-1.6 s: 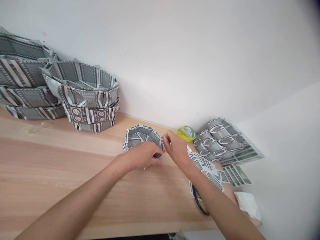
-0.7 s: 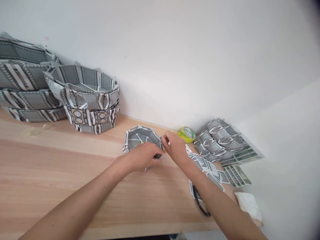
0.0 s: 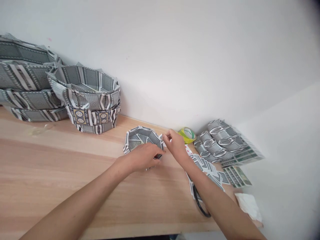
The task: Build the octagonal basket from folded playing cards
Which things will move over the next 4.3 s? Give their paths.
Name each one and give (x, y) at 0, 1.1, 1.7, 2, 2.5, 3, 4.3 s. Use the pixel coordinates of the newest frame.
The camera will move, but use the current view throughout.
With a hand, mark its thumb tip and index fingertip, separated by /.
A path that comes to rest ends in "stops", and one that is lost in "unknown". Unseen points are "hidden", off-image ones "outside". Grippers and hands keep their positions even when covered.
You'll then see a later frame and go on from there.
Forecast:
small octagonal playing-card basket: (144, 145) (143, 146) (147, 148) (146, 148) (145, 147) (145, 148) (158, 153)
left hand: (156, 160)/(156, 163) (158, 157)/(158, 160) (156, 137)/(157, 141) (154, 140)/(157, 140) (152, 140)/(156, 141) (154, 137)/(156, 139) (146, 131)/(147, 136)
right hand: (164, 135)/(165, 139) (163, 135)/(165, 139) (165, 136)/(166, 140) (163, 136)/(164, 140) (162, 139)/(161, 142) (163, 145)/(162, 140) (167, 142)/(161, 142)

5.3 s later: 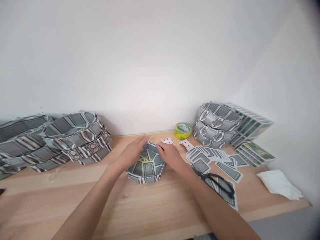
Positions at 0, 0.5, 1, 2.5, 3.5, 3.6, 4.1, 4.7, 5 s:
small octagonal playing-card basket: (146, 163) (145, 162) (139, 154) stops
left hand: (138, 147)/(147, 136) (133, 148)/(138, 146) (124, 157)/(123, 149) (168, 164)/(176, 161) (169, 164)/(172, 162) stops
right hand: (159, 147)/(157, 152) (159, 147)/(158, 153) (164, 141)/(163, 151) (164, 145)/(161, 139) (165, 141)/(164, 140) (167, 141)/(165, 140) (168, 140)/(167, 141) (165, 140)/(164, 142) (169, 135)/(168, 137)

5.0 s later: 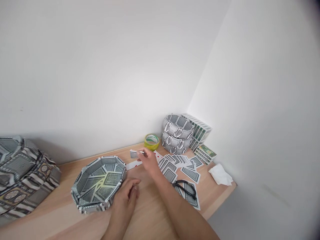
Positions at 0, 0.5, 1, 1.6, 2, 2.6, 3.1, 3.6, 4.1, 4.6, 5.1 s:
folded red-diamond card packet: (137, 154) (144, 149) (128, 157) stops
single grey-backed playing card: (134, 165) (134, 165) (133, 165) (133, 167) (141, 201) outside (151, 216) (148, 208) (148, 210) (147, 211) (152, 210)
left hand: (136, 186)/(141, 185) (136, 187)/(141, 184) (134, 189)/(141, 185) (134, 192)/(142, 187) (135, 194)/(144, 192) (138, 199)/(148, 194) (143, 196)/(151, 191) (151, 204)/(149, 210) (147, 210)/(151, 212) (148, 208)/(150, 209) (152, 209)/(151, 211)
right hand: (138, 152)/(137, 154) (147, 145)/(144, 147) (140, 162)/(138, 157) (142, 168)/(141, 166) (151, 198)/(141, 196) outside (163, 212)/(159, 214) (154, 205)/(153, 207) (154, 207)/(154, 214) (153, 206)/(155, 213) (162, 206)/(160, 208)

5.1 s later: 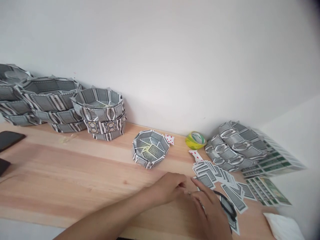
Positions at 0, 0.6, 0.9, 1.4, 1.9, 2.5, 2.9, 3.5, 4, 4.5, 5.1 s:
single grey-backed playing card: (189, 193) (192, 193) (192, 192) (188, 187) (180, 175) (182, 175) (182, 174) (182, 174) (183, 174) (186, 167) (188, 167)
left hand: (186, 193)/(184, 193) (187, 193)/(183, 193) (188, 191)/(185, 193) (185, 187)/(186, 192) (180, 175)/(177, 181) unknown
right hand: (195, 197)/(191, 198) (193, 195)/(189, 190) (193, 194)/(190, 198) (191, 189)/(188, 193) (184, 175)/(179, 180) (185, 174)/(181, 177) (185, 174)/(181, 177) (186, 173)/(181, 177) (187, 171)/(183, 178) (188, 165)/(183, 166) (190, 169)/(186, 163)

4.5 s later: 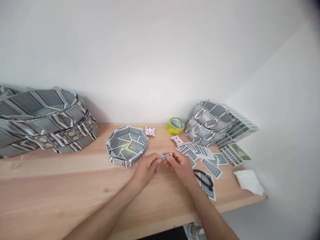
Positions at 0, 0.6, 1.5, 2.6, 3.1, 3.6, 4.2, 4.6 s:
single grey-backed playing card: (166, 157) (167, 157) (165, 164) (166, 167) (172, 170) (170, 171) (168, 170) (164, 175)
left hand: (161, 160)/(161, 168) (164, 158)/(162, 165) (165, 161)/(160, 166) (168, 167)/(164, 179) (168, 170)/(167, 179) (167, 172)/(165, 182) (167, 169)/(163, 179) (169, 169)/(168, 179)
right hand: (167, 155)/(164, 156) (169, 158)/(166, 153) (171, 170)/(165, 166) (170, 166)/(165, 166) (176, 167)/(170, 169) (171, 172)/(176, 177) (170, 171)/(174, 177) (171, 169)/(174, 174)

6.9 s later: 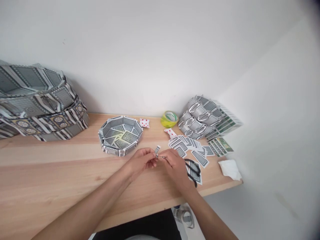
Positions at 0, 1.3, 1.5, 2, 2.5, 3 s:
single grey-backed playing card: (158, 153) (161, 154) (161, 153) (163, 154) stops
right hand: (160, 156)/(158, 160) (160, 155)/(165, 160) (159, 154)/(164, 160) (159, 153)/(164, 164) stops

